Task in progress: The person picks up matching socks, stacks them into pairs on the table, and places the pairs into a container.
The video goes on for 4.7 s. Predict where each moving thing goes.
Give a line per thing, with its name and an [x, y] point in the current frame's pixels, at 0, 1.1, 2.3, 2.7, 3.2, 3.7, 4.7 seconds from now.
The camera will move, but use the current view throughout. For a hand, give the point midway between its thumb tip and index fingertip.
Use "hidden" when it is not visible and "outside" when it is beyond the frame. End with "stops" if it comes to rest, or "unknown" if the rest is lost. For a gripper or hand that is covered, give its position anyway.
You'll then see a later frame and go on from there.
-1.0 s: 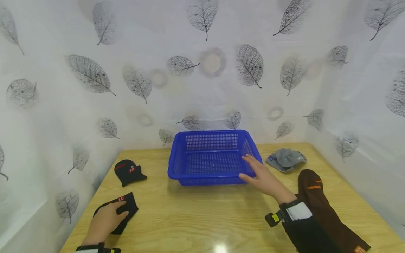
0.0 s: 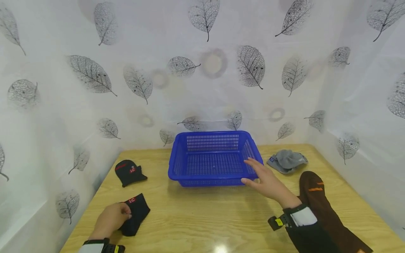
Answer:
black sock with red logo: hidden [203, 196] [221, 193] [223, 200] [224, 198] [220, 205] [218, 211]
right hand: [244, 170] [205, 197] [233, 173] [228, 178] [240, 170] [251, 193] [247, 205]

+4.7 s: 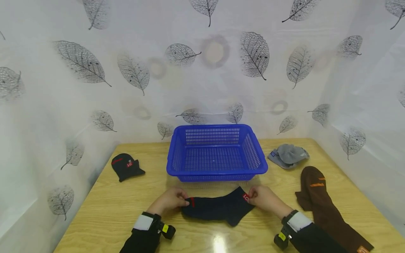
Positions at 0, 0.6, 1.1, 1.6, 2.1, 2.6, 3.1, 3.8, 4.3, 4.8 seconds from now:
black sock with red logo: [127, 167] [127, 167] [127, 167] [127, 166] [128, 166] [127, 167] [132, 164] [156, 151] [198, 167] [221, 171]
left hand: [188, 204] [185, 194] [152, 182] [120, 174] [119, 177] [121, 180] [127, 169] [152, 137] [193, 151] [212, 161]
right hand: [249, 201] [248, 200] [251, 198] [253, 197] [256, 198] [255, 199] [253, 201] [247, 202] [231, 190] [229, 153]

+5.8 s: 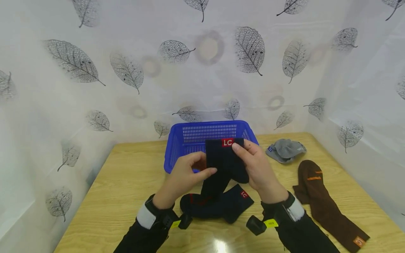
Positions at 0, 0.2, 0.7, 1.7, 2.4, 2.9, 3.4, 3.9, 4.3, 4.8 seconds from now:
black sock with red logo: [221, 169] [223, 168] [227, 169] [217, 195] [217, 202] stops
left hand: [212, 170] [214, 179] [206, 188] [186, 190] [189, 196] [189, 198] [188, 199] [187, 199] [187, 198] [188, 195]
right hand: [230, 145] [232, 142] [246, 141] [250, 188] [250, 197] [249, 199] [248, 200] [249, 199] [247, 199] [247, 196]

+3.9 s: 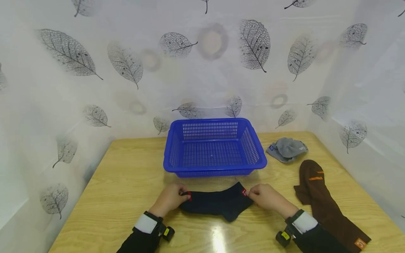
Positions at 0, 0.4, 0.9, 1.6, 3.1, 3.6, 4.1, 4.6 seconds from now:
brown sock with orange stripe: [326, 206] [326, 206] [326, 206] [326, 206] hidden hidden [321, 203] [319, 198]
left hand: [187, 198] [187, 198] [188, 194] [190, 190] [191, 196] stops

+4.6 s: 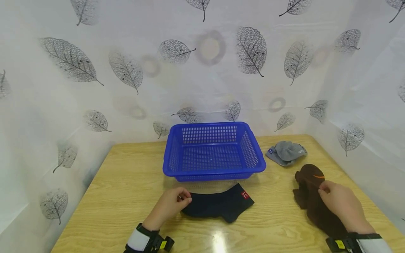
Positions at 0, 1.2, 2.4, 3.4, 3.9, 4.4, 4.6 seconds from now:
brown sock with orange stripe: [318, 201] [247, 184] [228, 195] [222, 197] [230, 196] [228, 194] [225, 193]
left hand: [191, 200] [205, 190] [212, 187] [217, 181] [225, 176] [222, 173] [216, 172]
right hand: [321, 191] [255, 178] [235, 192] [228, 199] [220, 200] [229, 196] [234, 194]

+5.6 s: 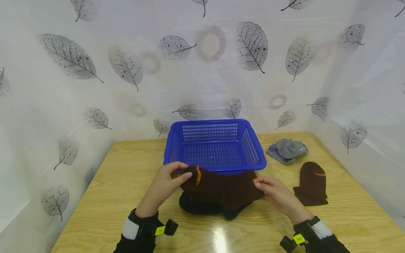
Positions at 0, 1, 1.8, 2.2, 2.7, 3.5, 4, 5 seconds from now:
black sock with red logo: [209, 209] [209, 209] [209, 209] [209, 209] [216, 199] [212, 203] [213, 198] [218, 154]
brown sock with orange stripe: [225, 188] [235, 188] [257, 193] [294, 187] stops
left hand: [190, 172] [213, 180] [229, 190] [194, 185] [187, 195] [186, 203] [182, 198] [180, 152]
right hand: [254, 183] [251, 185] [262, 183] [297, 170] [249, 189] [244, 197] [246, 192] [252, 152]

